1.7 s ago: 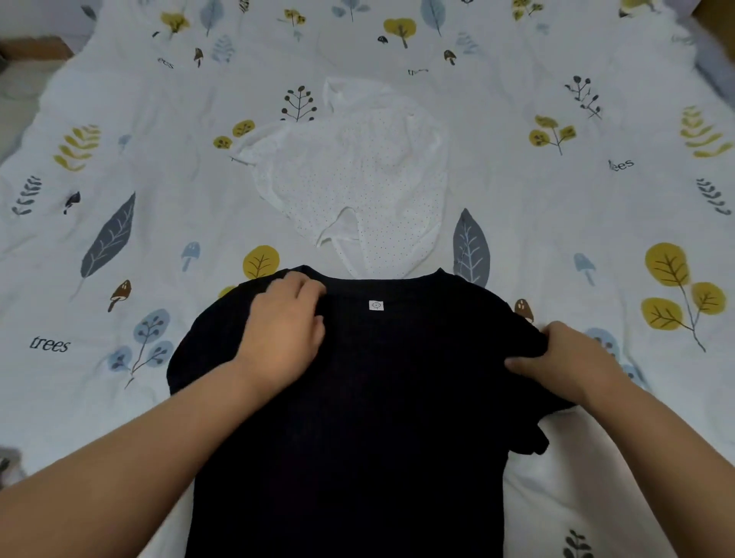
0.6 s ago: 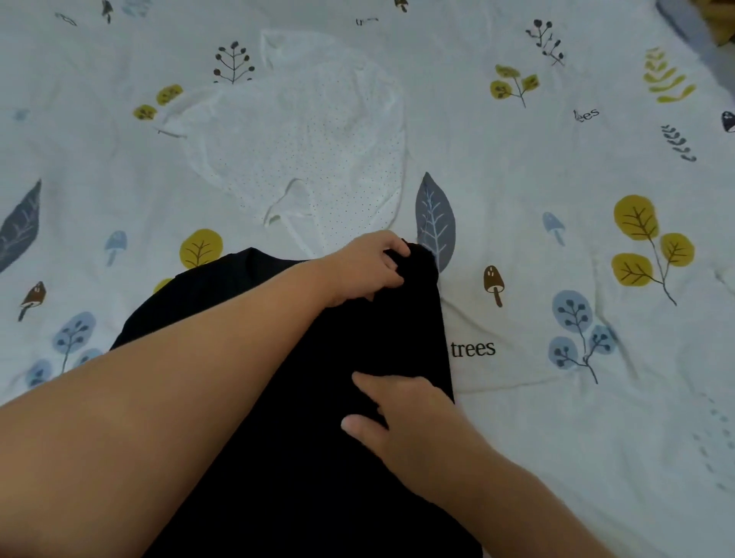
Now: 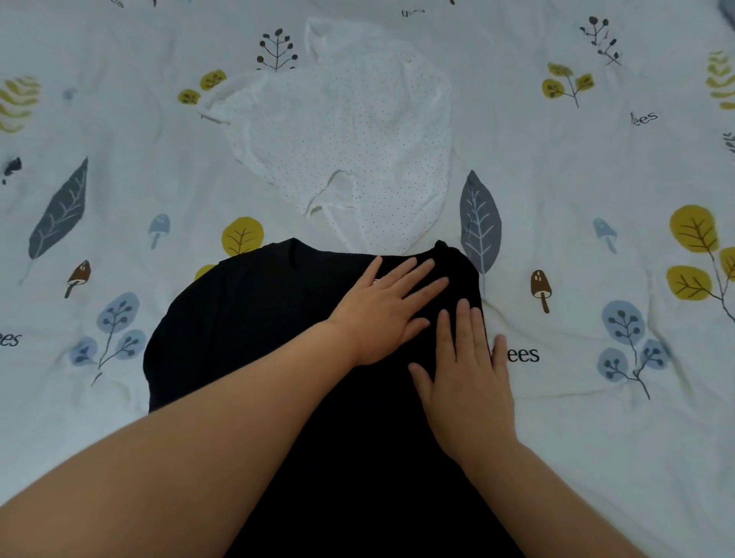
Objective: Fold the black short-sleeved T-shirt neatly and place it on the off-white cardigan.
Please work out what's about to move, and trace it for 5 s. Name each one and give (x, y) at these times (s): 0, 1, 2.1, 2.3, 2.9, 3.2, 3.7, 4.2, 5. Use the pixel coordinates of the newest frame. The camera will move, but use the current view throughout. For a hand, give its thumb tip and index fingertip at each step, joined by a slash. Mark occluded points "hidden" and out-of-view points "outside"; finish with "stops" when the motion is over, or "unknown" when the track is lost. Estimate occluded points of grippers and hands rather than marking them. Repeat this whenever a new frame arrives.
black short-sleeved T-shirt: (350, 437) (313, 431) (336, 409) (328, 413) (343, 445) (319, 519) outside outside outside
left hand: (428, 315)/(444, 269) (173, 324)/(148, 330) (204, 358)/(189, 378) (202, 338)/(202, 337) (244, 387)/(236, 327) (232, 494)/(247, 428) outside outside outside
right hand: (411, 355)/(444, 302) (227, 284)/(211, 293) (257, 240)/(269, 237) (257, 239)/(260, 201) (258, 315)/(263, 264) (302, 427)/(299, 379) outside outside outside

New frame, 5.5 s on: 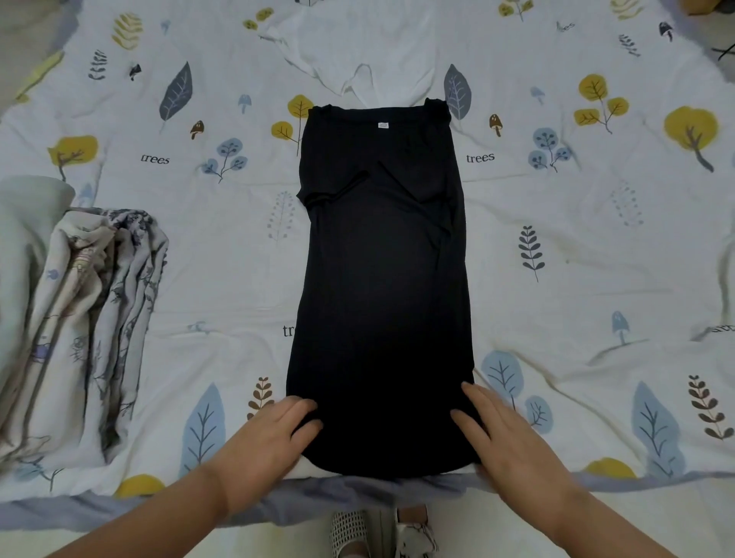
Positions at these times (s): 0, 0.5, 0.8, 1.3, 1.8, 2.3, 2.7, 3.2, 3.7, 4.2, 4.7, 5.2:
black short-sleeved T-shirt: (385, 290) (383, 283) (383, 255) (390, 190) (386, 176) (387, 166) (386, 189) (383, 181) (380, 156) (382, 123) (379, 135) (386, 134)
left hand: (289, 467)/(314, 434) (303, 407)/(326, 400) (306, 326)/(322, 324) (309, 165)/(333, 158) (318, 96)/(333, 88) (369, 110)/(362, 75) (370, 147)/(363, 119) (360, 241)/(356, 201) (313, 195)/(325, 205) (314, 88)/(321, 96) (352, 132)/(347, 108) (326, 115)/(309, 123)
right hand: (495, 485)/(463, 422) (473, 417)/(450, 413) (492, 399)/(447, 354) (466, 189)/(461, 193) (438, 99)/(428, 88) (411, 96)/(425, 60) (396, 136)/(403, 109) (408, 216)/(408, 200) (447, 208)/(439, 204) (442, 78)/(449, 66) (400, 127)/(410, 107) (436, 122)/(445, 135)

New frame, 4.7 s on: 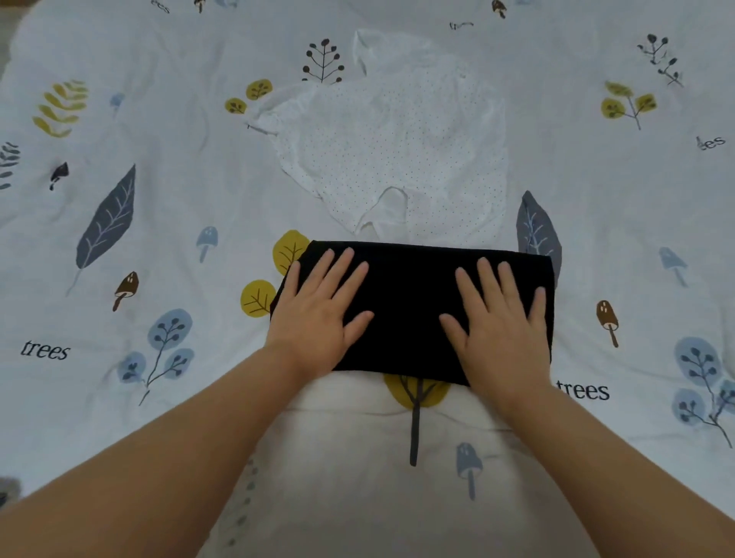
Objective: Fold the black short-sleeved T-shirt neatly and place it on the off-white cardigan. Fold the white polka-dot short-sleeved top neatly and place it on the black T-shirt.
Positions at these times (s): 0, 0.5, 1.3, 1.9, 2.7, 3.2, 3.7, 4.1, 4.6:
black short-sleeved T-shirt: (411, 313) (420, 314) (376, 352) hidden hidden hidden hidden hidden hidden
left hand: (367, 308)/(362, 259) (329, 277)/(303, 275) (266, 292)/(262, 278) unknown
right hand: (447, 311)/(462, 266) (507, 309)/(517, 320) (514, 296)/(519, 275) unknown

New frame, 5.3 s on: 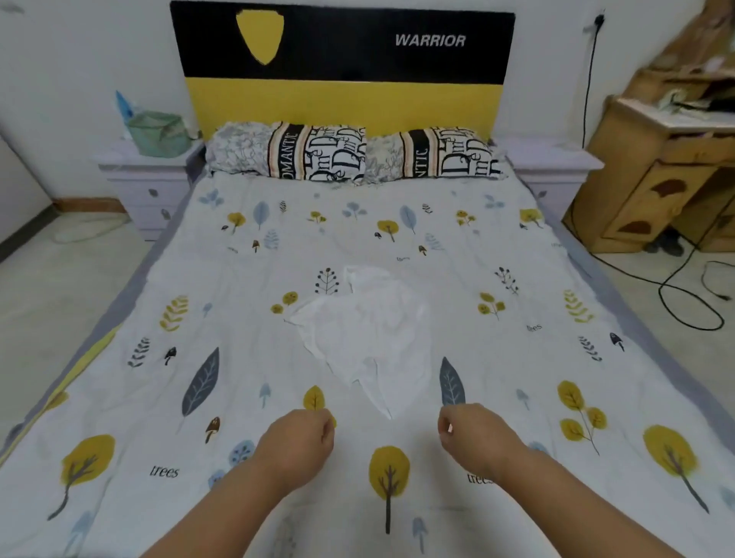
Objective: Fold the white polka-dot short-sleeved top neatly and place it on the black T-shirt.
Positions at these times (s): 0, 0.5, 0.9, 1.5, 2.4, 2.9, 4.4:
white polka-dot short-sleeved top: (370, 331) (370, 331) (368, 333) (389, 353) (345, 305) (425, 405) (404, 427)
left hand: (331, 416)/(324, 438) (358, 394)/(364, 372) (392, 405)/(393, 388) (378, 340)/(361, 351) unknown
right hand: (445, 424)/(441, 431) (432, 398)/(419, 372) (419, 396)/(407, 374) (406, 360)/(425, 382) outside unknown

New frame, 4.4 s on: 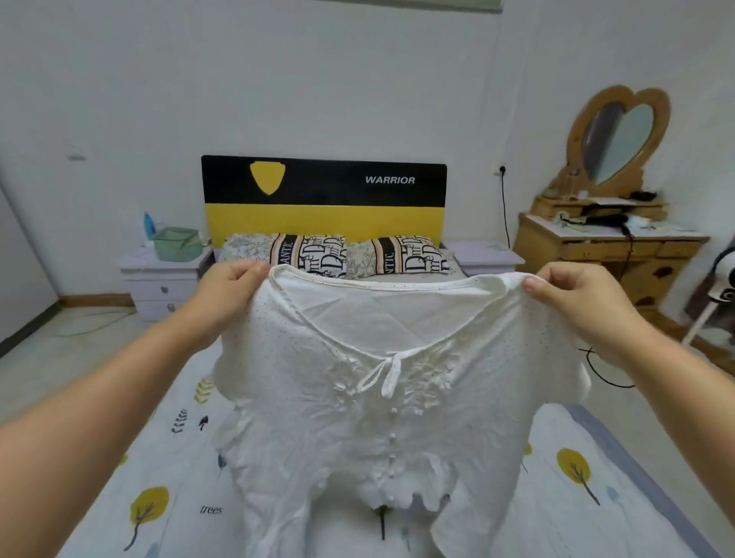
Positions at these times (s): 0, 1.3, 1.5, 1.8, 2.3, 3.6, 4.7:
white polka-dot short-sleeved top: (390, 403) outside outside outside (366, 497) (372, 505) (379, 508)
left hand: (269, 260)/(283, 282) (280, 486)/(263, 521) (288, 472)/(272, 501) (289, 446)/(280, 464) (303, 413)/(296, 423) (353, 459)/(349, 446) (398, 433)/(398, 422)
right hand: (519, 275)/(525, 302) (675, 474)/(706, 520) (545, 461)/(585, 495) (469, 442)/(488, 461) (423, 413)/(431, 425) (424, 455)/(422, 439) (410, 462)/(403, 452)

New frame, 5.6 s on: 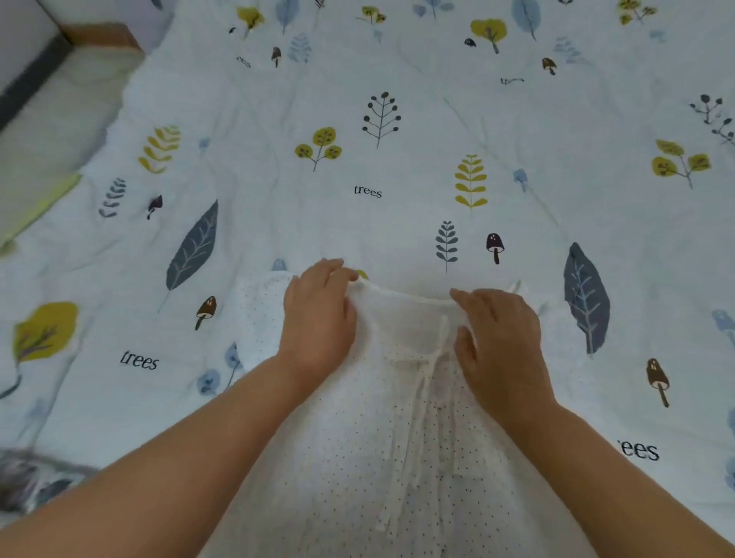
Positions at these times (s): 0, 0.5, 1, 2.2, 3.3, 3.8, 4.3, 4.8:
white polka-dot short-sleeved top: (396, 431) (356, 437) (359, 430) (370, 509) outside (436, 494) (431, 400) (430, 395)
left hand: (337, 300)/(351, 272) (261, 301)/(250, 305) (321, 342)/(310, 366) (244, 436)/(241, 384) outside unknown
right hand: (465, 334)/(459, 297) (305, 294)/(275, 246) (336, 300)/(318, 256) (459, 484)/(455, 426) outside unknown

